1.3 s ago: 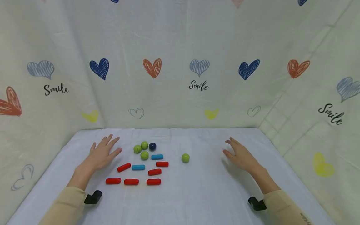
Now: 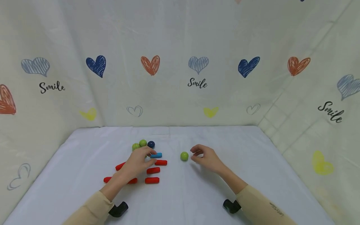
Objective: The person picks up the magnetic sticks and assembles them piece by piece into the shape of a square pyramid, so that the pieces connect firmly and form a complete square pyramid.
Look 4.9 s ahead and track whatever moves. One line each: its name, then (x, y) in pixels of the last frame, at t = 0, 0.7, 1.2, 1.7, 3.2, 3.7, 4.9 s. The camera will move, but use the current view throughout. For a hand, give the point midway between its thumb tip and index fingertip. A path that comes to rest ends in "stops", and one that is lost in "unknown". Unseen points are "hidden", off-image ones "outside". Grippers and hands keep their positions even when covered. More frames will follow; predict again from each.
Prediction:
red magnetic stick: (161, 162) (162, 163) (163, 163) (168, 161) (178, 158) stops
left hand: (161, 159) (166, 161) (167, 163) (172, 161) (181, 159) (170, 155) (151, 153)
right hand: (196, 155) (189, 155) (190, 156) stops

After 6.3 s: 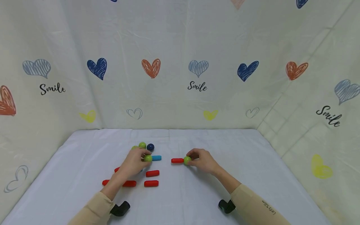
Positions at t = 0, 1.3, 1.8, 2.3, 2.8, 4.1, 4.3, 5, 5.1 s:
green magnetic ball: (187, 161) (187, 160) (187, 161) (188, 160) (190, 161) hidden hidden (191, 172) (191, 173)
red magnetic stick: (177, 161) (177, 161) (177, 161) (178, 161) (180, 161) (176, 162) (177, 162) (183, 164) (184, 164)
green magnetic ball: (148, 159) (167, 162) (167, 161) (168, 162) (170, 161) (170, 162) (171, 161) (178, 158) (179, 157)
left hand: (155, 159) (174, 163) (174, 162) (174, 161) (168, 158) (161, 158) stops
right hand: (192, 160) (191, 161) (191, 161) (192, 161) (195, 162) (181, 162) (182, 162) (184, 158) (185, 158)

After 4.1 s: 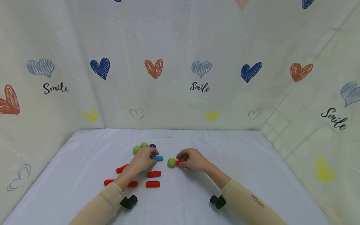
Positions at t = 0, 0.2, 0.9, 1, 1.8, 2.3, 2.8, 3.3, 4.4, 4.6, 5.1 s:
red magnetic stick: (178, 163) (179, 163) (185, 165) (186, 165) (189, 166) stops
green magnetic ball: (172, 162) (173, 162) (180, 158) (181, 158) (185, 157) stops
light blue magnetic stick: (157, 158) (158, 159) (158, 158) (158, 158) (164, 158) (171, 157) (176, 156) stops
left hand: (162, 159) (162, 159) (162, 159) (162, 159) (169, 159) (175, 158) (180, 157) (182, 157) (173, 153) (168, 151) (155, 147)
right hand: (183, 162) (183, 163) (186, 159) (187, 159) (191, 159) stops

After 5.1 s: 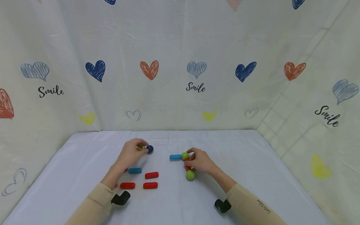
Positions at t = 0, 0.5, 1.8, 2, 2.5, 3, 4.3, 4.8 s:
green magnetic ball: hidden hidden (134, 151) (135, 152) (142, 154) (150, 155) (165, 157) (165, 157)
left hand: (152, 148) (143, 147) (141, 151) (143, 151) (149, 153) (157, 155) (172, 157) (172, 158)

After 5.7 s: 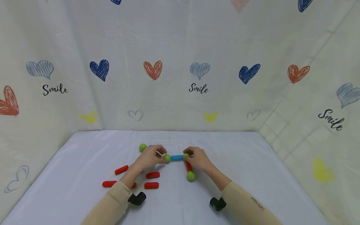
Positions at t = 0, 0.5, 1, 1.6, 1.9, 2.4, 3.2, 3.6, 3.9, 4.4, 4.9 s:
green magnetic ball: (191, 176) (189, 177) (185, 179) (179, 177) (175, 176) (175, 176) (173, 175) (171, 176) stops
red magnetic stick: (188, 166) (189, 167) (189, 169) (187, 170) (185, 171) (185, 171) (184, 173) (183, 174) stops
green magnetic ball: (186, 156) (189, 157) (192, 159) (195, 165) (194, 168) (194, 168) (194, 171) (193, 173) stops
light blue magnetic stick: (177, 157) (179, 157) (183, 156) (188, 157) (189, 158) (188, 157) (190, 159) (191, 162) stops
green magnetic ball: (167, 158) (170, 156) (174, 153) (182, 151) (185, 151) (185, 151) (188, 153) stops
red magnetic stick: (153, 175) (153, 175) (153, 175) (153, 175) (153, 175) (155, 176) (162, 167) (166, 161) (170, 158) (176, 155) (180, 156)
left hand: (171, 158) (166, 163) (162, 173) (160, 174) (159, 175) (159, 176) (166, 169) (171, 163) (174, 160) (180, 157) (184, 157)
right hand: (189, 156) (192, 156) (195, 159) (198, 164) (197, 164) (194, 157) (195, 157) (195, 159) stops

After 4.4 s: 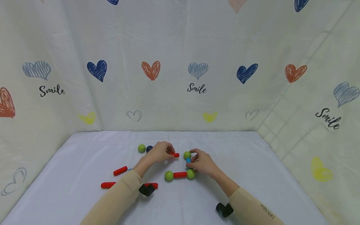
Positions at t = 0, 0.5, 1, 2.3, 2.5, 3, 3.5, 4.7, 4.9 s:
green magnetic ball: (142, 148) (142, 148) (142, 148) (142, 148) (142, 148) (142, 148) (141, 148) (148, 156) (151, 157)
left hand: (179, 157) (182, 157) (182, 157) (155, 144) (150, 143) (149, 147) (147, 148) (155, 156) (158, 158)

